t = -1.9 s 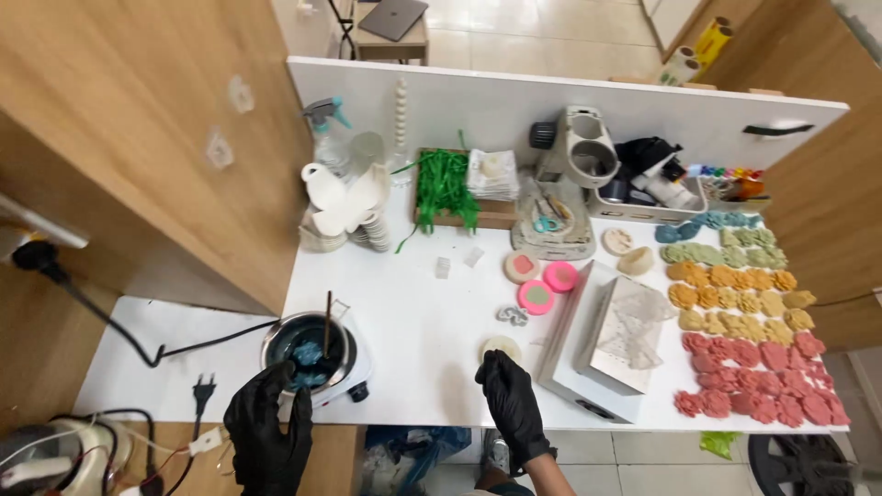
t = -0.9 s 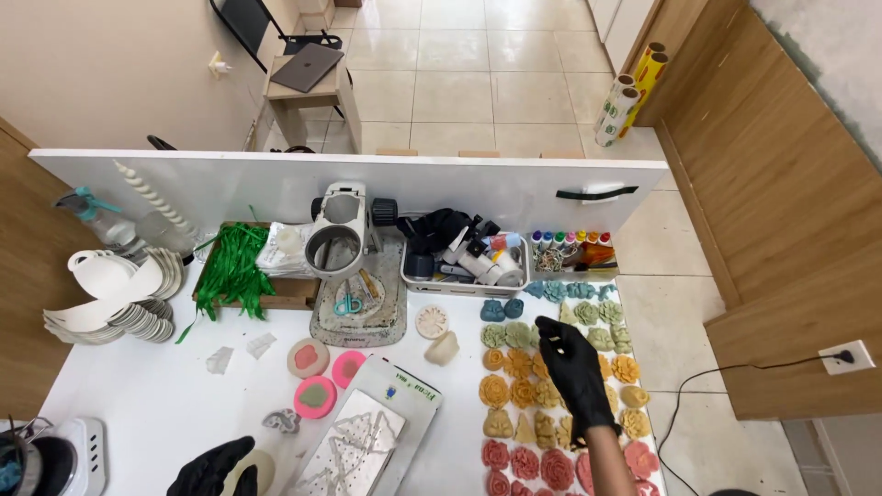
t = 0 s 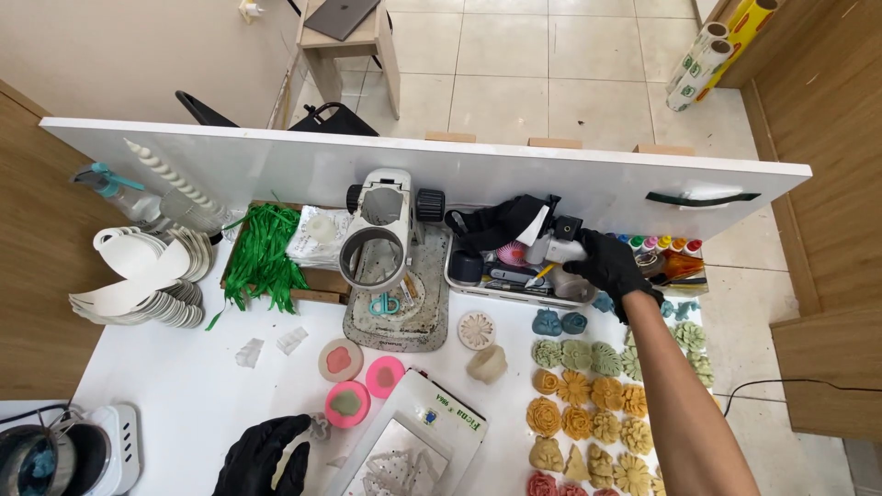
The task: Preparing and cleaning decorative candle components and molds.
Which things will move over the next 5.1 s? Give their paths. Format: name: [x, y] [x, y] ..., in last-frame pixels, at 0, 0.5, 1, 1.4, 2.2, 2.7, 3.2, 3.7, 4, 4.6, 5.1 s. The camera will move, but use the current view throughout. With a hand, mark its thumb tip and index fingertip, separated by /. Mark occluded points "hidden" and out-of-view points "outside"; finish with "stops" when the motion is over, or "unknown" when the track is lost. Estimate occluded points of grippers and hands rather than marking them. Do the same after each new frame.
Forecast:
black strap bundle: [499, 222] [499, 222] [484, 227] [475, 229] [695, 245] [476, 250] stops
left hand: [303, 450]/[302, 419] [303, 452]/[301, 419] [296, 447]/[297, 414] [305, 437]/[304, 411] [333, 426]/[334, 398] [333, 423]/[334, 395] [336, 427]/[340, 399] [342, 425]/[344, 397] [342, 427]/[345, 399] [352, 424]/[354, 396] [356, 423]/[358, 394]
right hand: [565, 269]/[574, 239] [535, 289]/[533, 278] [494, 273]/[490, 243] [490, 235]/[490, 223] [724, 234]/[719, 212] [547, 219]/[541, 197] [619, 275]/[625, 272] [646, 262]/[644, 257] [615, 275]/[614, 254] [661, 253]/[658, 252] [637, 264]/[638, 256]

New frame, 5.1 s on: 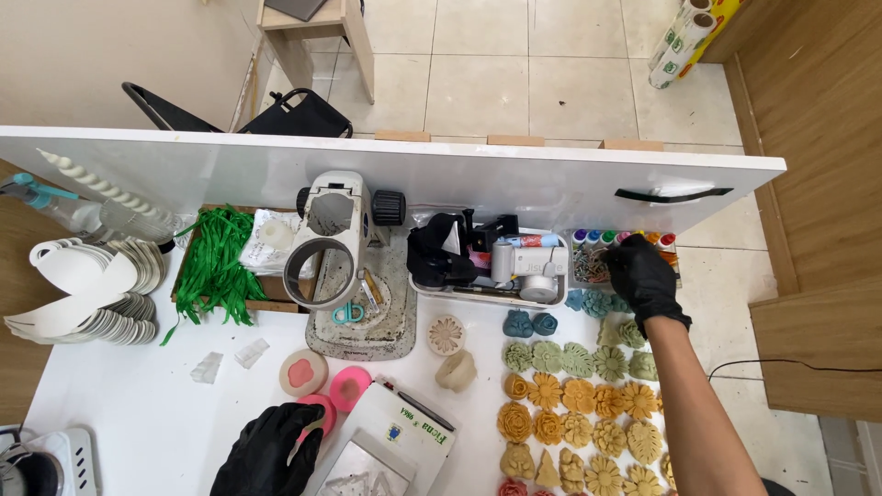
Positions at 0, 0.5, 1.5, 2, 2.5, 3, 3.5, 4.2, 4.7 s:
short pink candle wick: hidden hidden [504, 319] [449, 354] [403, 385] [422, 383] [439, 389] [401, 380] [496, 352]
pink wick piece with metal tab: hidden hidden hidden hidden hidden hidden hidden [475, 394] [539, 400]
left hand: [314, 437]/[317, 407] [315, 435]/[317, 407] [497, 322]/[505, 298] [425, 352]/[443, 339] [402, 386]/[413, 359] [409, 393]/[424, 374] [413, 391]/[426, 385] [383, 380]/[395, 359] [489, 349]/[497, 335]
right hand: [610, 259]/[610, 250] [592, 276]/[594, 268] [528, 331]/[528, 309] [508, 357]/[497, 340] [495, 407]/[477, 376] [444, 411]/[446, 391] [462, 405]/[460, 387] [464, 409]/[467, 385] [534, 418]/[533, 394]

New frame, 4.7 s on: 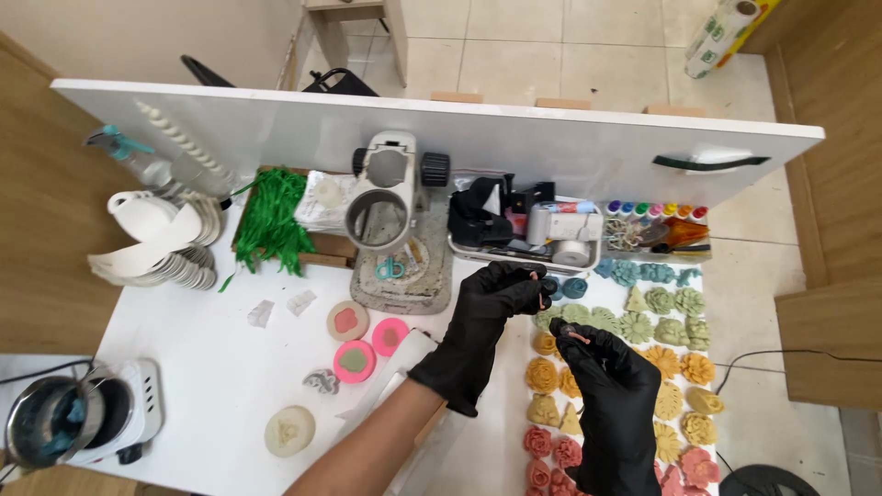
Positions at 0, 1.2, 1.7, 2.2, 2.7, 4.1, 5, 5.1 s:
round metal disc: hidden [660, 234] [657, 238] [657, 238] [657, 238] [710, 207] [681, 125] [691, 140]
left hand: [531, 286]/[539, 275] [520, 299]/[542, 296] [480, 304]/[501, 299] [451, 306]/[471, 301] [435, 301]/[456, 296] [417, 307]/[439, 303] [408, 312]/[427, 307] [407, 311]/[427, 306]
right hand: [571, 350]/[570, 331] [656, 250]/[647, 241] [609, 304]/[622, 306] [608, 307]/[622, 307] [632, 299]/[627, 293] [720, 223]/[716, 219] [704, 135]/[708, 108] [709, 152]/[715, 126]

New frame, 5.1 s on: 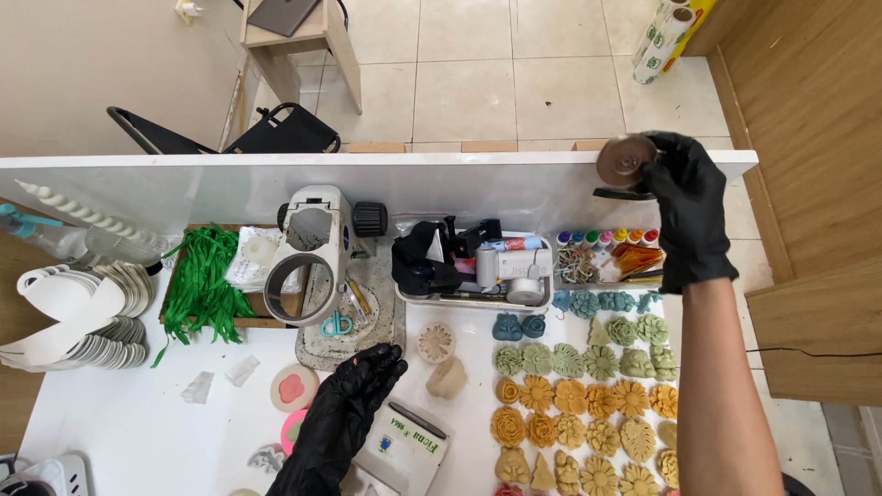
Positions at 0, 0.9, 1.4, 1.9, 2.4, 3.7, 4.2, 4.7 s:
round metal disc: [626, 160] [608, 253] [608, 253] [608, 253] [608, 253] hidden hidden hidden
left hand: [356, 365]/[380, 354] [361, 363]/[388, 355] [362, 364]/[388, 356] [355, 367]/[380, 358] [363, 361]/[390, 352] outside outside outside
right hand: [645, 171]/[648, 144] [646, 240]/[641, 229] [586, 245]/[591, 244] [583, 243]/[589, 243] [556, 316]/[550, 309] outside outside outside

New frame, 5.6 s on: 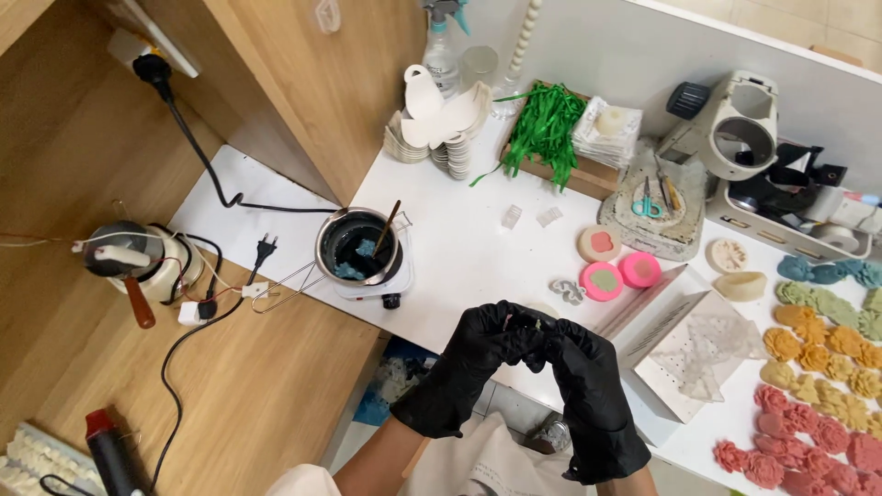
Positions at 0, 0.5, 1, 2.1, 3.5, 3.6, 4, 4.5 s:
short pink candle wick: hidden [573, 346] hidden hidden [759, 376] [753, 375] [752, 376] [743, 386]
left hand: [530, 325]/[540, 327] [586, 359]/[589, 346] [662, 372]/[649, 334] [652, 362]/[662, 332] [739, 365]/[750, 364] [737, 368]/[745, 365] [729, 372]/[735, 364] [696, 366]/[694, 344]
right hand: [554, 342]/[535, 342] [590, 379]/[583, 365] [749, 400]/[744, 383] [731, 381]/[713, 358] [780, 391]/[773, 377] [773, 391]/[773, 380] [775, 393]/[779, 384] [755, 393]/[753, 375]

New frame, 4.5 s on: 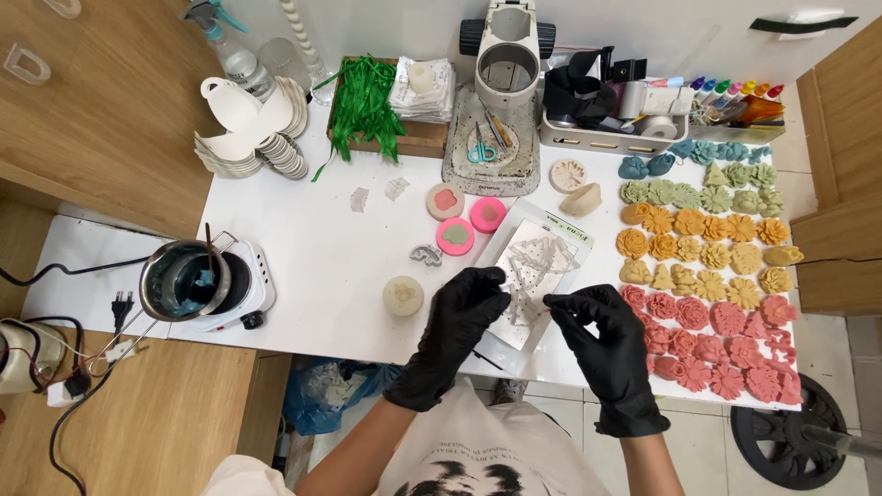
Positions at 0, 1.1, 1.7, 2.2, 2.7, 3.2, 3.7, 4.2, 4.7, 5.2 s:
short pink candle wick: [544, 310] [554, 311] [543, 323] [532, 318] [523, 314] [527, 312] [553, 307] [550, 313] [548, 318] [545, 323]
left hand: [505, 303]/[504, 282] [538, 311]/[548, 310] [537, 315]/[540, 330] [531, 311]/[534, 322] [462, 273]/[466, 262] [466, 277]/[470, 269] [546, 322]/[543, 294] [542, 324]/[531, 317] [540, 328]/[533, 318] [543, 333]/[542, 316]
right hand: [555, 313]/[550, 297] [558, 322]/[560, 301] [553, 331]/[551, 310] [551, 329]/[546, 311] [534, 325]/[530, 307] [540, 321]/[539, 305] [556, 314]/[560, 301] [551, 327]/[555, 307] [551, 329]/[555, 311] [563, 328]/[556, 313]

